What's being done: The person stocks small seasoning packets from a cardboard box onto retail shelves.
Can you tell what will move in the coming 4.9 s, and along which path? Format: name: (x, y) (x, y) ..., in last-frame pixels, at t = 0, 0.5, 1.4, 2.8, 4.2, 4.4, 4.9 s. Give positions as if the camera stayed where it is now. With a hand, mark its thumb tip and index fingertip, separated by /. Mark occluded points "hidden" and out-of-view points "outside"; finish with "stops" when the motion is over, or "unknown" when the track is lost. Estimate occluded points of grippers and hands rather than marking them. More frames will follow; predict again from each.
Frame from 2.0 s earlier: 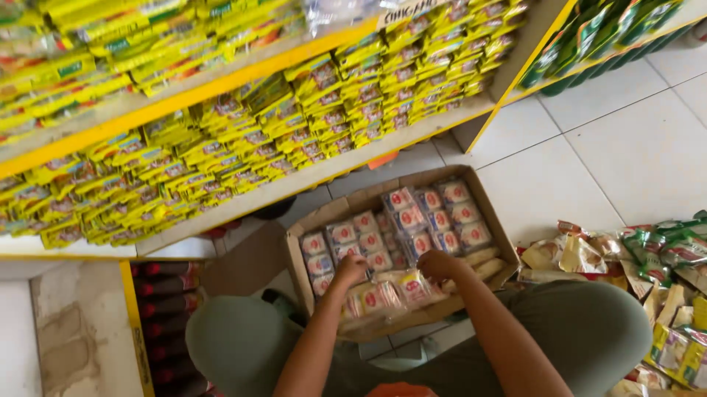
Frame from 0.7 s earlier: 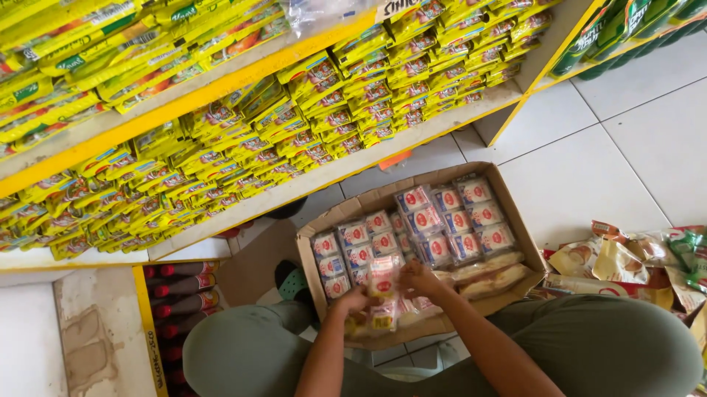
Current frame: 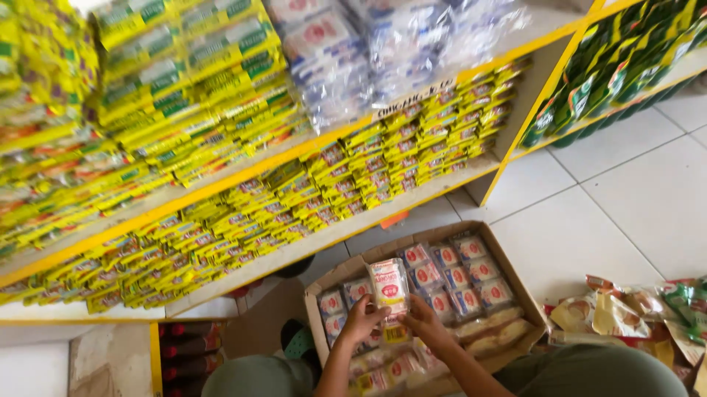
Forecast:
white, red and yellow seasoning pack: (390, 298) (429, 245) outside (513, 9) hidden hidden hidden
white, red and yellow seasoning pack: (384, 375) hidden hidden hidden (400, 388) (398, 385) (404, 373)
left hand: (389, 308)/(383, 301) (422, 271)/(418, 252) outside outside (382, 395)/(376, 387) (382, 396)/(379, 385) (390, 380)/(395, 368)
right hand: (399, 317)/(400, 298) (441, 271)/(443, 236) outside (519, 34)/(512, 11) (424, 378)/(412, 365) (413, 387)/(407, 360) (422, 366)/(424, 361)

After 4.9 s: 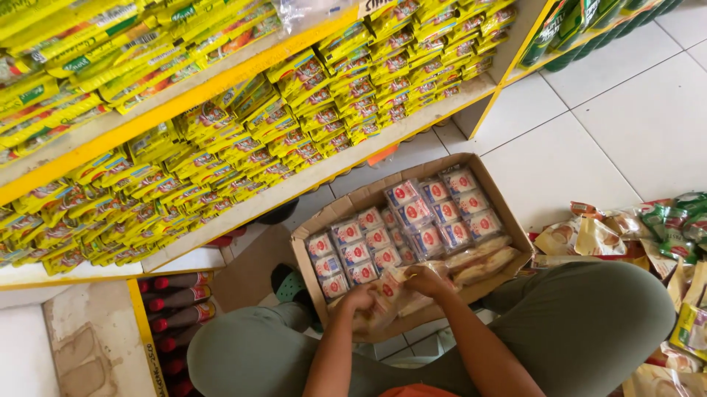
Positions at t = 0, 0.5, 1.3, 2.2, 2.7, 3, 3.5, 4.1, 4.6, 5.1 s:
white, red and yellow seasoning pack: (386, 292) (402, 267) (392, 229) (510, 104) outside outside outside outside outside outside
left hand: (373, 299)/(377, 289) (394, 272)/(390, 257) (386, 236)/(385, 228) (431, 129)/(420, 112) outside outside outside outside outside outside
right hand: (402, 284)/(404, 280) (418, 248)/(421, 244) (408, 239)/(404, 219) (501, 164)/(508, 118) outside outside outside outside outside outside

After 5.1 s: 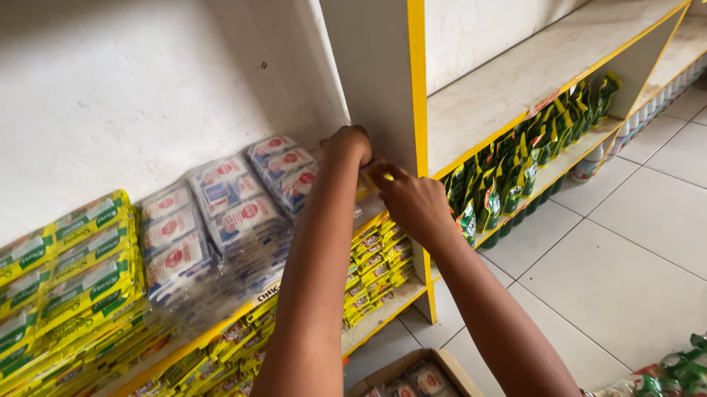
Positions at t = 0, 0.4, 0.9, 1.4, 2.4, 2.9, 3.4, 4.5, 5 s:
white, red and yellow seasoning pack: (373, 173) (371, 171) (347, 167) (347, 167) (347, 167) (347, 167) (347, 167) (347, 167) hidden
white, red and yellow seasoning pack: hidden hidden hidden outside outside outside outside (385, 294) (353, 143)
left hand: (360, 158)/(357, 146) (365, 150)/(361, 146) (373, 315)/(372, 304) outside outside outside outside (374, 270)/(370, 263) (366, 150)/(341, 139)
right hand: (383, 195)/(373, 176) (389, 201)/(368, 176) (385, 314)/(381, 305) outside outside outside outside (418, 345)/(436, 285) (385, 180)/(391, 148)

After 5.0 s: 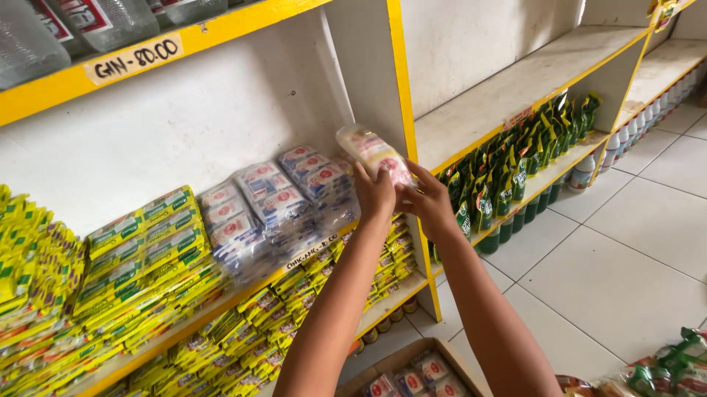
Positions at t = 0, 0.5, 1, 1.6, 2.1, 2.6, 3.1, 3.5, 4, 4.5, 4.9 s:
white, red and yellow seasoning pack: (377, 158) (356, 154) (364, 153) (351, 162) hidden hidden hidden hidden hidden hidden (362, 187)
left hand: (385, 165)/(365, 158) (383, 144)/(356, 160) (402, 156)/(371, 160) (406, 198)/(383, 184) (390, 358)/(393, 346) outside outside outside outside outside outside/(333, 394)
right hand: (401, 186)/(404, 162) (373, 169)/(369, 159) (370, 174)/(375, 173) (392, 186)/(385, 171) (396, 341)/(389, 330) outside outside outside outside outside outside

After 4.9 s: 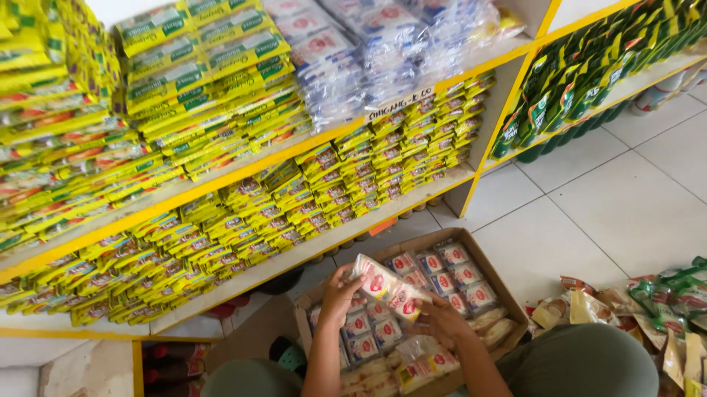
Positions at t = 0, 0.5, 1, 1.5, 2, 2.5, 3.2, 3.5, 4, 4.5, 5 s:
white, red and yellow seasoning pack: (391, 289) (409, 250) (521, 118) (510, 10) (486, 10) (475, 20) (463, 40) (462, 47) (483, 30) stops
white, red and yellow seasoning pack: (425, 365) (425, 365) (425, 365) (425, 365) (425, 365) (425, 365) (425, 365) (425, 365) (425, 365) (425, 365) (402, 372)
left hand: (364, 277)/(358, 267) (371, 233)/(363, 218) (470, 80)/(462, 46) outside outside (442, 16)/(437, 0) (458, 24)/(451, 18) (448, 29)/(443, 25) (516, 25)/(514, 20) (406, 276)/(404, 255) (369, 362)/(367, 363)
right hand: (417, 302)/(411, 293) (436, 288)/(434, 252) (532, 178)/(552, 139) (525, 61)/(557, 51) (505, 49)/(519, 42) (499, 49)/(503, 36) (492, 56)/(481, 25) (489, 59)/(480, 24) (512, 76)/(515, 41) (424, 264)/(421, 255) (403, 375)/(405, 377)

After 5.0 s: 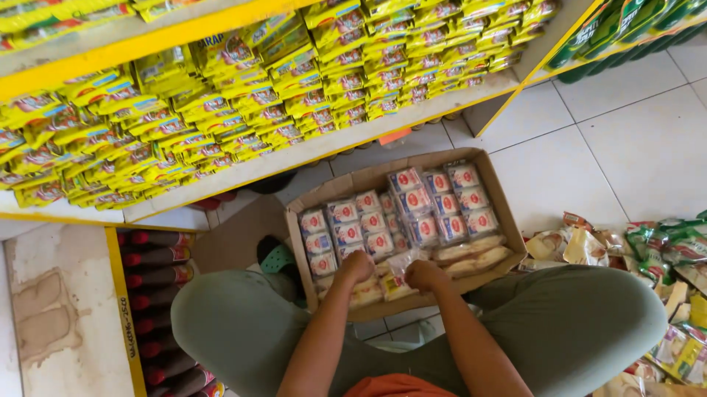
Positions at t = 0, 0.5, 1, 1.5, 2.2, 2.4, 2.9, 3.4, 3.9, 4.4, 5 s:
white, red and yellow seasoning pack: (400, 278) (404, 280) (401, 277) (400, 267) (409, 224) (421, 205) hidden hidden outside outside outside
left hand: (375, 265)/(372, 266) (385, 296)/(388, 284) (383, 286)/(396, 272) (373, 258)/(366, 261) (369, 217)/(363, 219) (372, 205)/(372, 193) (539, 4)/outside outside outside outside outside
right hand: (407, 281)/(407, 283) (425, 278)/(427, 273) (419, 286)/(425, 274) (419, 267)/(427, 268) (436, 228)/(440, 233) (453, 217)/(453, 215) (694, 108)/outside outside outside outside outside

